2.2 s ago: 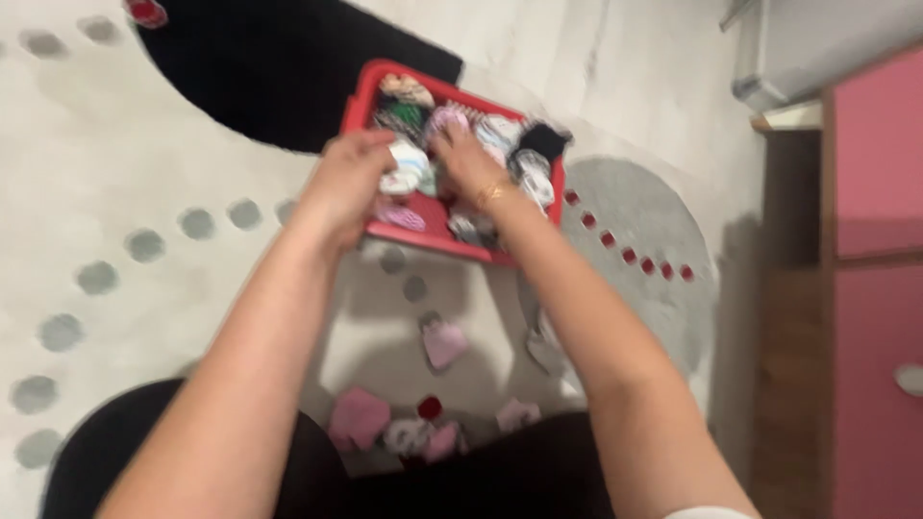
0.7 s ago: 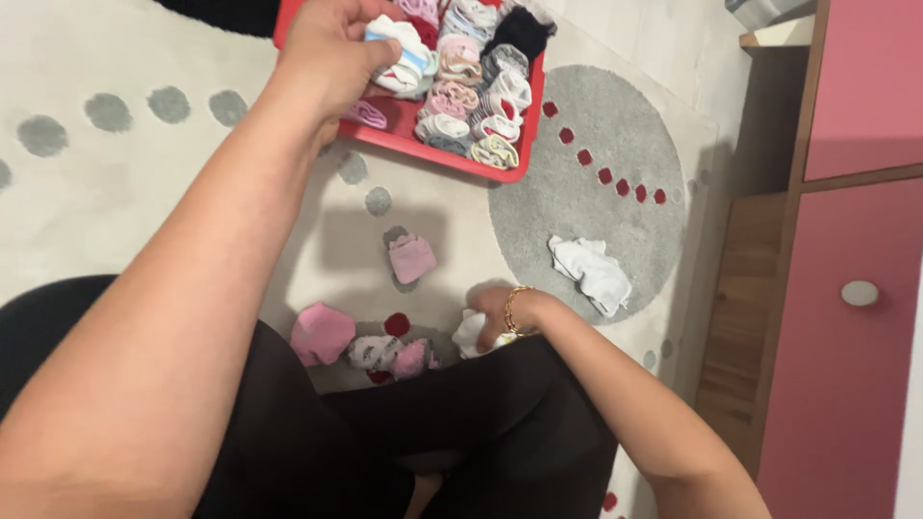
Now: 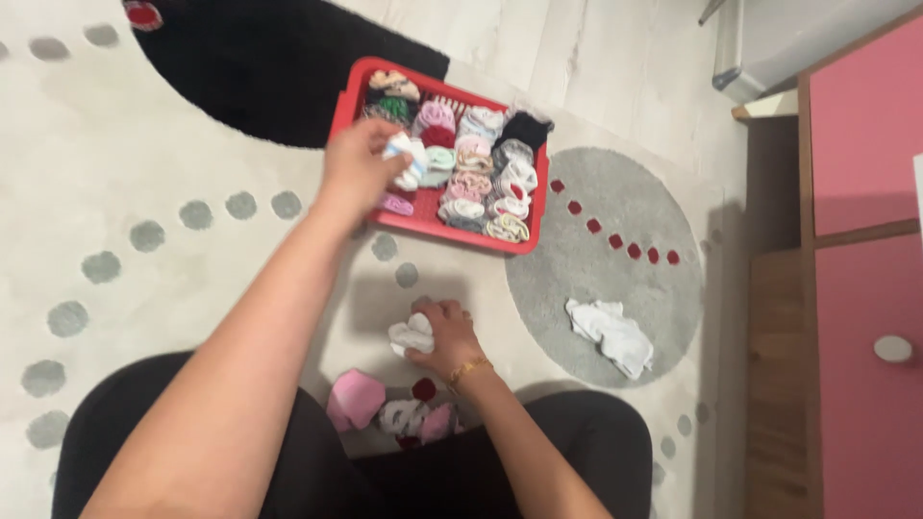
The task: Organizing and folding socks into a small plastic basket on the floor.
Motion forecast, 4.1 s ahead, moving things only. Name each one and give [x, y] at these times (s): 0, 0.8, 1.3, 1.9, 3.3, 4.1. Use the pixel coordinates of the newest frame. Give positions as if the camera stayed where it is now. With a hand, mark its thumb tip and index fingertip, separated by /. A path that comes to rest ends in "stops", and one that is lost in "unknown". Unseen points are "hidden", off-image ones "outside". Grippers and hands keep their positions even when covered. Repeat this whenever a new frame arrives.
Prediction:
white sock roll with blue stripes: [407, 160] [475, 204] [471, 219] stops
plain white folded socks: [411, 336] [410, 337] [472, 304] [499, 282] [506, 281] [510, 308]
pale pink folded socks: [428, 328] [428, 328] [428, 328] [428, 328] [430, 344] [495, 259]
left hand: [409, 160]/[404, 138] [453, 210]/[448, 192] [382, 221]/[388, 211] [474, 275]/[471, 251] [412, 356]/[437, 314] [464, 271]/[482, 241]
right hand: [410, 357]/[417, 309] [400, 363]/[403, 318] [458, 311]/[455, 291] [506, 262]/[492, 243] [505, 284]/[506, 254] [513, 332]/[501, 286]

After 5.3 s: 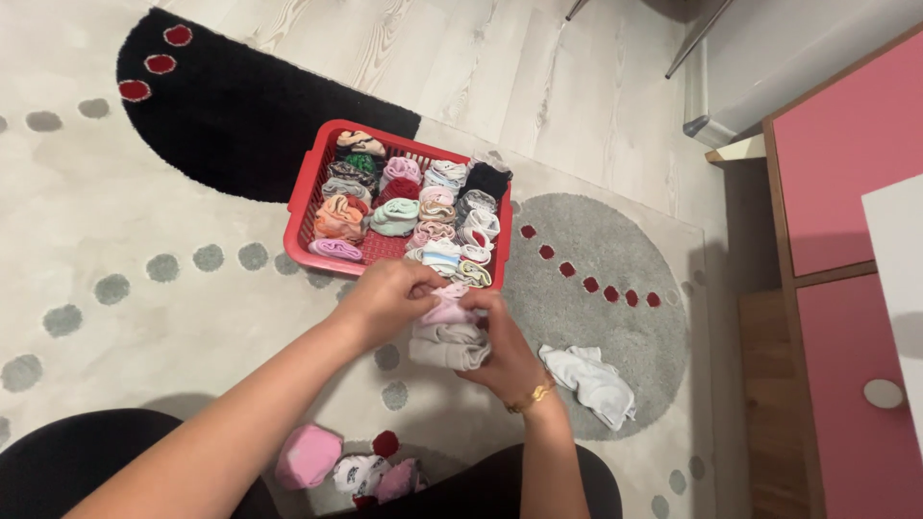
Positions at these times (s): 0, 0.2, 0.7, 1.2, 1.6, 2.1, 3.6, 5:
plain white folded socks: [448, 345] [441, 341] [401, 246] [386, 246] [396, 246] stops
pale pink folded socks: [448, 304] [451, 307] [431, 271] [414, 240] [402, 218] stops
bright pink folded socks: [309, 456] [309, 456] [309, 456] [309, 456] [309, 456] [309, 456] [361, 208] [356, 231]
white socks with dark pattern: [359, 473] [359, 473] [359, 473] [359, 473] [359, 473] [393, 427] [401, 415] [375, 420]
pink and grey sock roll: [399, 479] [399, 479] [399, 479] [399, 479] [399, 479] [399, 479] [399, 479] [386, 439]
left hand: [434, 300]/[442, 286] [432, 303]/[449, 291] [382, 283]/[380, 261] [383, 284]/[380, 268] [355, 241]/[357, 227] [338, 249]/[343, 241] [355, 170]/[355, 215] [369, 280]/[372, 278]
right hand: [454, 368]/[458, 313] [441, 360]/[459, 288] [402, 257]/[393, 221] [401, 227]/[399, 213] [418, 284]/[417, 267] [407, 450]/[402, 421] [351, 254]/[347, 235] [397, 446]/[400, 420]

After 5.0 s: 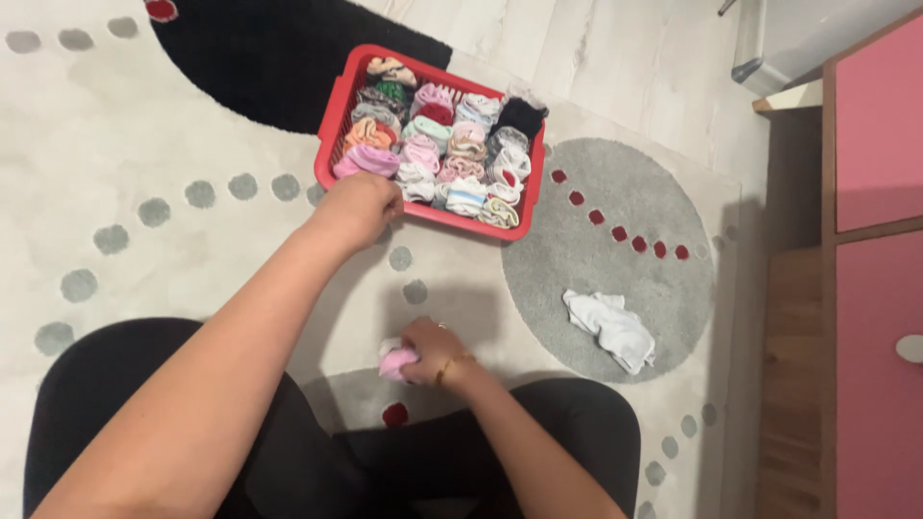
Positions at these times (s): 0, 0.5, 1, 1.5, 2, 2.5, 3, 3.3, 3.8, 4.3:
white sock roll with blue stripes: [466, 196] [466, 196] [466, 196] [466, 196] [459, 208] [496, 187] [477, 195] [467, 193] [456, 227] [456, 227]
white socks with dark pattern: [389, 349] [477, 241] hidden hidden hidden hidden hidden hidden [411, 207] [411, 207]
pink and grey sock roll: [399, 365] [489, 258] [405, 207] [402, 199] [407, 214] stops
left hand: [388, 213]/[391, 211] [430, 216]/[413, 219] [402, 175]/[415, 176] [414, 162]/[429, 162] [418, 163]/[425, 160] [456, 187]/[452, 186] [452, 201]/[457, 179] [453, 192]/[452, 178] [402, 81]/[407, 83] [412, 156]/[402, 113]
right hand: [409, 374]/[413, 351] [494, 264]/[500, 238] [418, 201]/[411, 176] [398, 211]/[405, 176] [464, 223]/[469, 195] [497, 200]/[505, 179] [477, 214]/[484, 189] [472, 217]/[467, 214] [557, 196]/[544, 182] [481, 160]/[521, 119]

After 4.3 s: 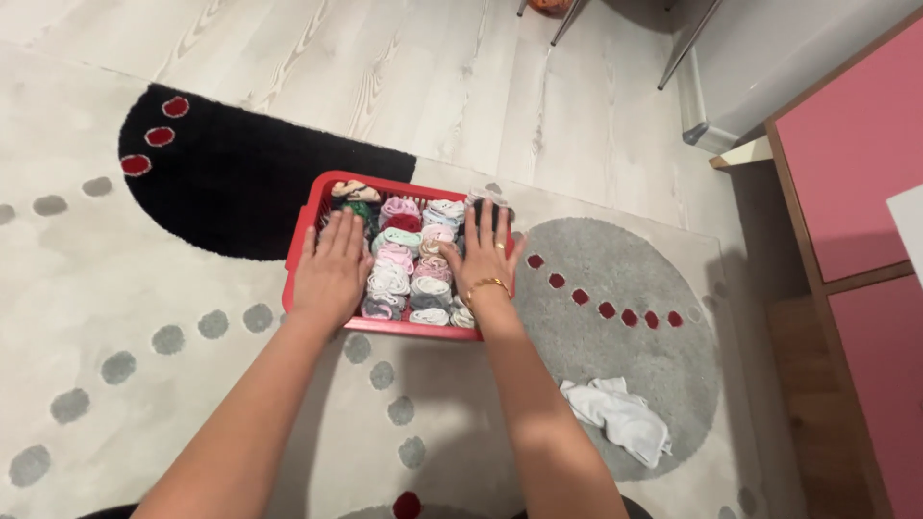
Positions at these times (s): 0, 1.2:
left hand: [369, 256]/[355, 217] [300, 224]/[289, 222]
right hand: [440, 249]/[473, 205] [337, 295]/[328, 276]

